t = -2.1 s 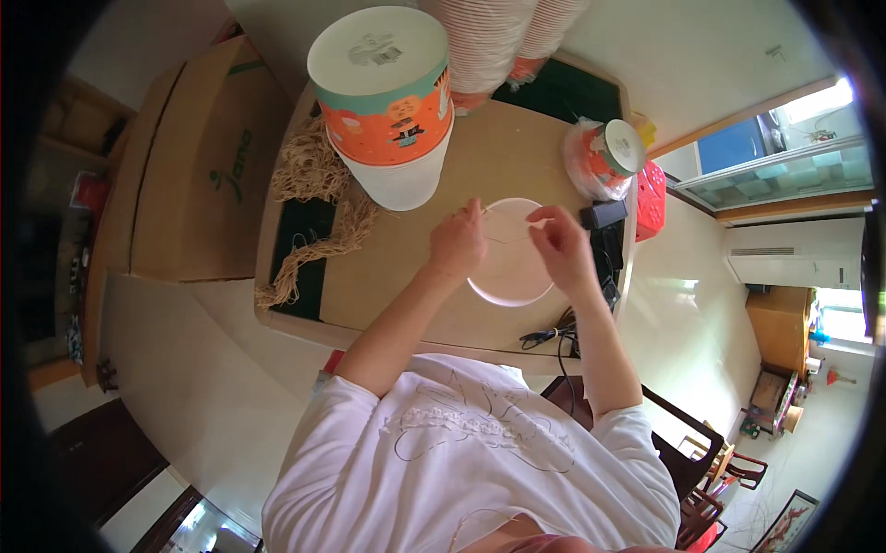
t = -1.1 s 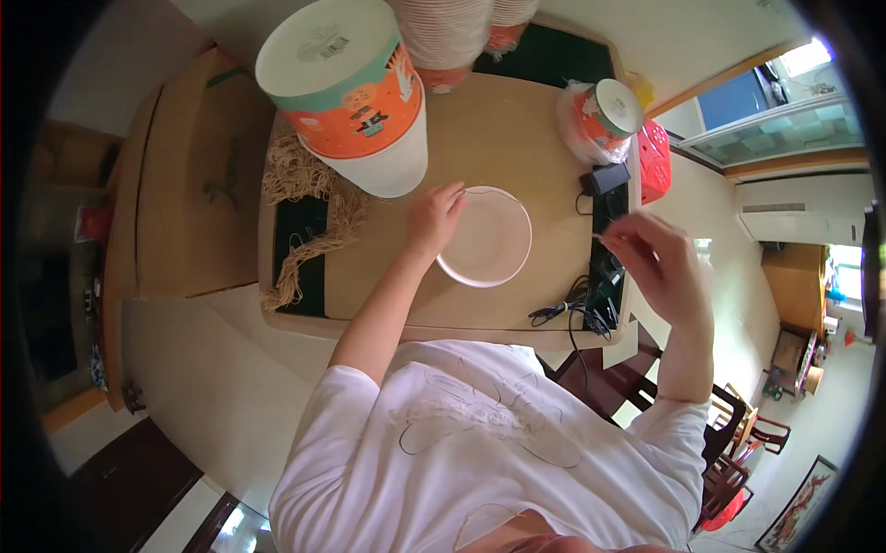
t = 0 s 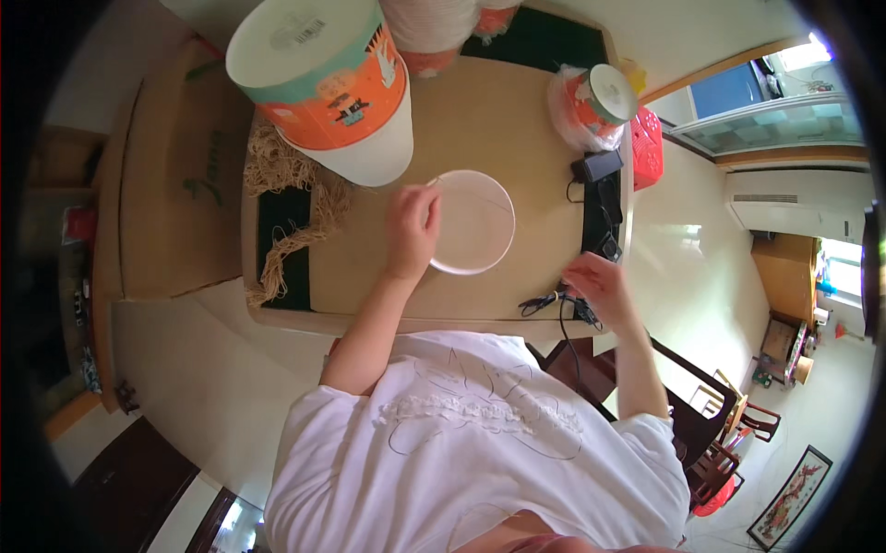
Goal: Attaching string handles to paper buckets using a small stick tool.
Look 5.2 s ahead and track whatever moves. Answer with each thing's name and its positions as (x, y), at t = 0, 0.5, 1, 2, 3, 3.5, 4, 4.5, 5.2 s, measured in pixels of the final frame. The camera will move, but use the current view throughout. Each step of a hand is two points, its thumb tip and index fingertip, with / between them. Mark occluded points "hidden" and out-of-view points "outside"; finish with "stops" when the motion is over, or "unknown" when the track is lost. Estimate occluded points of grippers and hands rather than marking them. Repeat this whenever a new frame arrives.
orange Halloween paper bucket: (467, 223) (467, 223) (467, 223) (470, 237) (479, 212) (486, 221) (492, 241) (497, 253) (447, 217)
piece of tan twine: (505, 214) (501, 290) (487, 282) (541, 238) (543, 115) (520, 122) (528, 158) (523, 141) (484, 236)
left hand: (436, 201)/(438, 190) (500, 303)/(505, 297) (488, 291)/(492, 287) (475, 266)/(476, 256) (452, 243)/(453, 238) (453, 248)/(453, 242) (427, 259)/(437, 253) (446, 260)/(448, 253) (466, 277)/(473, 250)
right hand: (568, 275)/(569, 275) (507, 291)/(513, 291) (491, 310)/(485, 276) (550, 252)/(554, 246) (556, 137)/(562, 134) (542, 137)/(541, 132) (539, 167)/(540, 163) (542, 161)/(541, 156) (501, 236)/(501, 236)

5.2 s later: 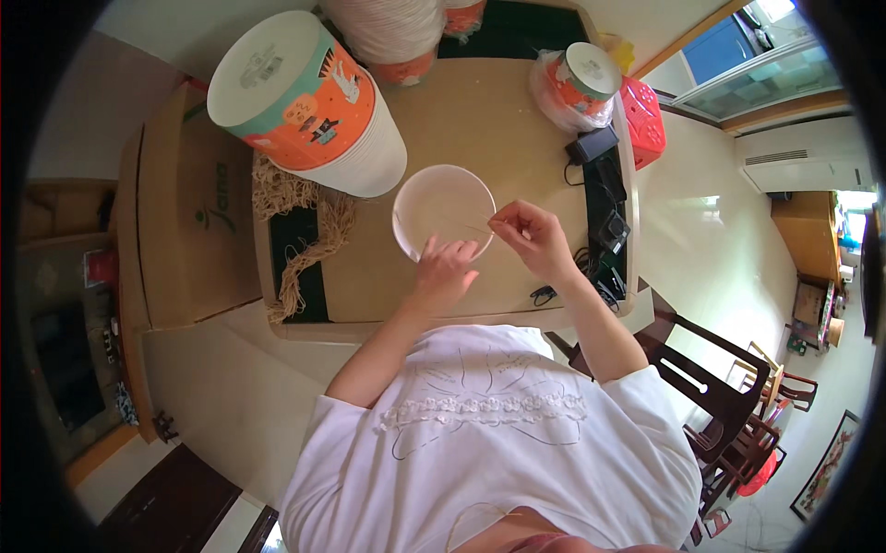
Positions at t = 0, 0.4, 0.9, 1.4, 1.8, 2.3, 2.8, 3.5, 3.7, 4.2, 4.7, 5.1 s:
orange Halloween paper bucket: (443, 216) (469, 238) (488, 245) (491, 275) (498, 276) (486, 273) (498, 271) (489, 260) (487, 255) (491, 277) (472, 286) (488, 276)
piece of tan twine: (478, 228) (519, 201) (526, 175) (497, 174) (509, 171) (499, 180) (528, 166) (529, 180) (538, 188) (509, 183) (503, 183) (510, 178)
left hand: (471, 272)/(475, 245) (461, 232)/(463, 225) (453, 248)/(461, 244) (452, 262)/(465, 226) (436, 250)/(453, 230) (455, 242)/(458, 231) (438, 261)/(443, 231) (452, 241)/(445, 199) (486, 258)/(477, 222) (451, 276)/(455, 269) (417, 279)/(418, 261) (438, 275)/(447, 255)
right hand: (494, 226)/(494, 227) (528, 211)/(522, 215) (535, 185)/(528, 189) (504, 180)/(501, 186) (515, 178)/(512, 184) (506, 187)/(505, 189) (530, 175)/(527, 180) (530, 193)/(527, 196) (515, 204)/(511, 200) (514, 188)/(513, 190) stops

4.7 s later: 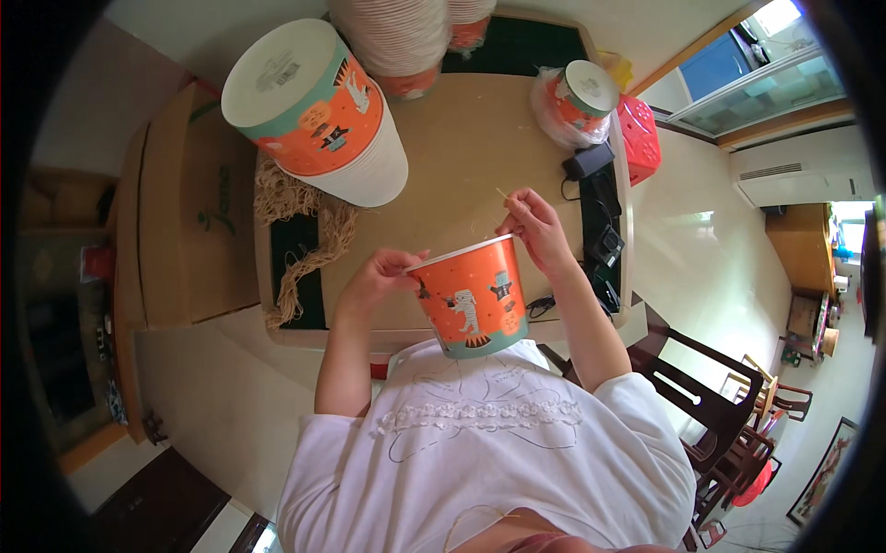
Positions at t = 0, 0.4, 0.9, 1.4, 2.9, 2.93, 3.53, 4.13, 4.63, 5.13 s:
orange Halloween paper bucket: (469, 296) (485, 287) (487, 288) (490, 284) (454, 227) stops
piece of tan twine: (503, 196) (509, 192) (514, 195) (523, 193) (465, 287) (469, 286) (476, 284) (479, 273) (445, 236) (434, 233)
left hand: (416, 287)/(418, 270) (438, 284)/(447, 265) (461, 265)/(463, 264) (457, 269)/(459, 265) (454, 275)/(445, 271) (446, 280)/(437, 277) (467, 267)/(473, 260) (473, 273)/(479, 259) (462, 250)/(464, 240) (469, 259)/(475, 240)
right hand: (512, 200)/(507, 205) (513, 197)/(510, 204) (522, 199)/(518, 204) (531, 200)/(529, 203) (483, 310)/(481, 312) (486, 305)/(484, 307) (485, 281)/(484, 284) (488, 273)/(487, 274) (479, 251)/(482, 256) (477, 252)/(484, 257)

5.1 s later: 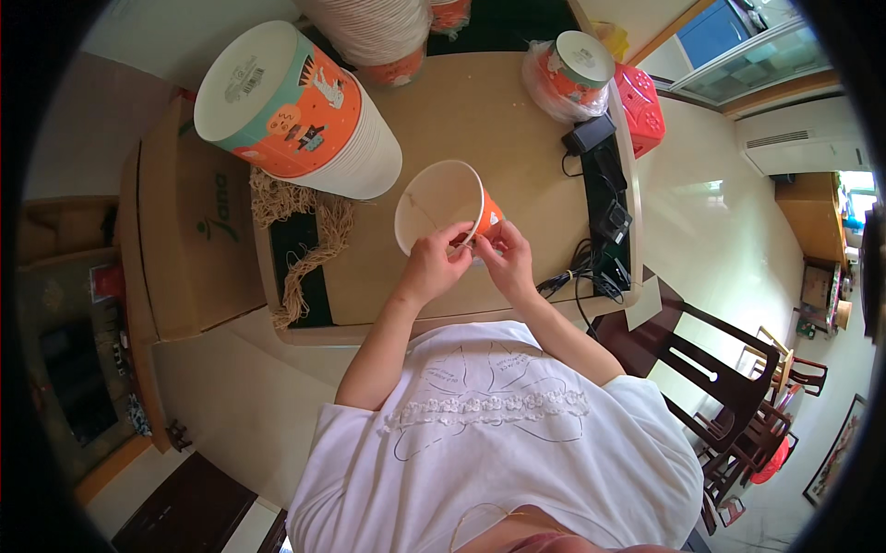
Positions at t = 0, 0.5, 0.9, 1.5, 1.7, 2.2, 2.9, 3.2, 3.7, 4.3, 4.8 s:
orange Halloween paper bucket: (447, 210) (446, 220) (452, 224) (455, 246) (453, 248) (475, 258) (461, 269) (495, 256) (494, 239) (496, 233) (496, 228)
piece of tan twine: (431, 221) (480, 255) (484, 253) (468, 256) (461, 271) (471, 258) (467, 271) (485, 262) (476, 248) (500, 222) (498, 219)
left hand: (468, 245)/(473, 225) (473, 252)/(477, 248) (472, 250)/(472, 247) (457, 258)/(457, 254) (440, 282)/(438, 267) (441, 239)/(436, 225) (427, 271)/(427, 266) (450, 263)/(447, 265) (452, 256)/(452, 255) (472, 242)/(475, 235) (456, 230)/(461, 219)
right hand: (478, 237)/(485, 241) (483, 257)/(487, 258) (492, 268)/(491, 256) (476, 272)/(475, 269) (477, 270)/(478, 268) (487, 265)/(487, 263) (478, 279)/(478, 276) (473, 290)/(473, 282) (484, 274)/(485, 271) (465, 260)/(460, 254) (464, 257)/(462, 254)

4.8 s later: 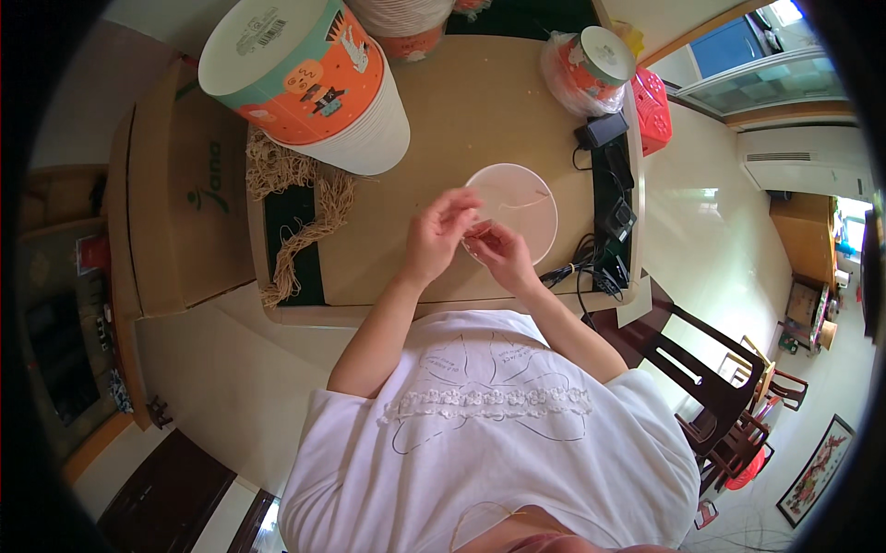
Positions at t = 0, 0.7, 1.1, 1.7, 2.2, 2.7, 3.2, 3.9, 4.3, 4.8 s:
piece of tan twine: (509, 206) (499, 205) (496, 207) (495, 204) (495, 203) (499, 206) (491, 203) (506, 213) stops
left hand: (467, 214)/(473, 203) (456, 253)/(455, 250) (453, 252)/(452, 250) (449, 244)/(449, 235) (452, 251)/(453, 244) (455, 251)/(455, 249) (448, 249)/(446, 247) (447, 246)/(444, 244) (445, 249)/(443, 248) (450, 250)/(448, 253)

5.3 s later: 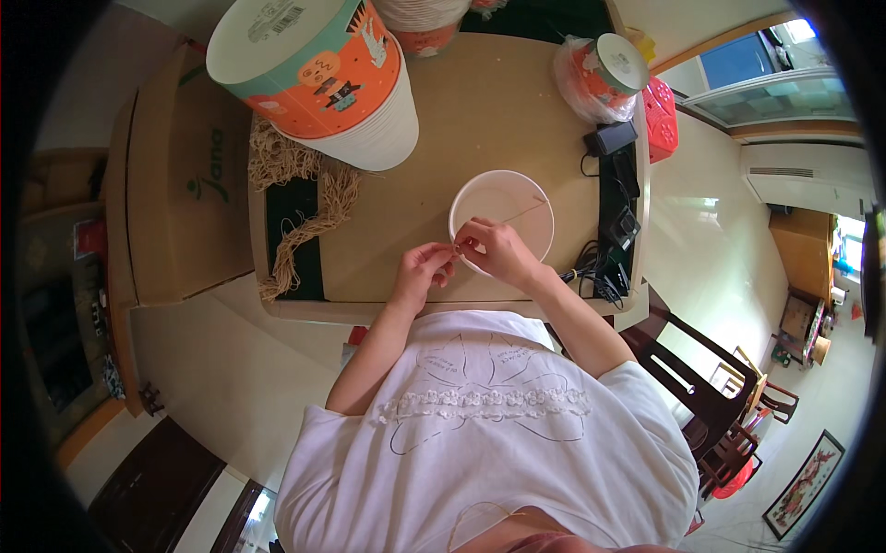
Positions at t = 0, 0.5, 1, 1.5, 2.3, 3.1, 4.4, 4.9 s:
left hand: (448, 249)/(454, 251) (450, 252)/(450, 255) (450, 252)/(450, 255) (444, 252)/(438, 257) (444, 246)/(434, 242) stops

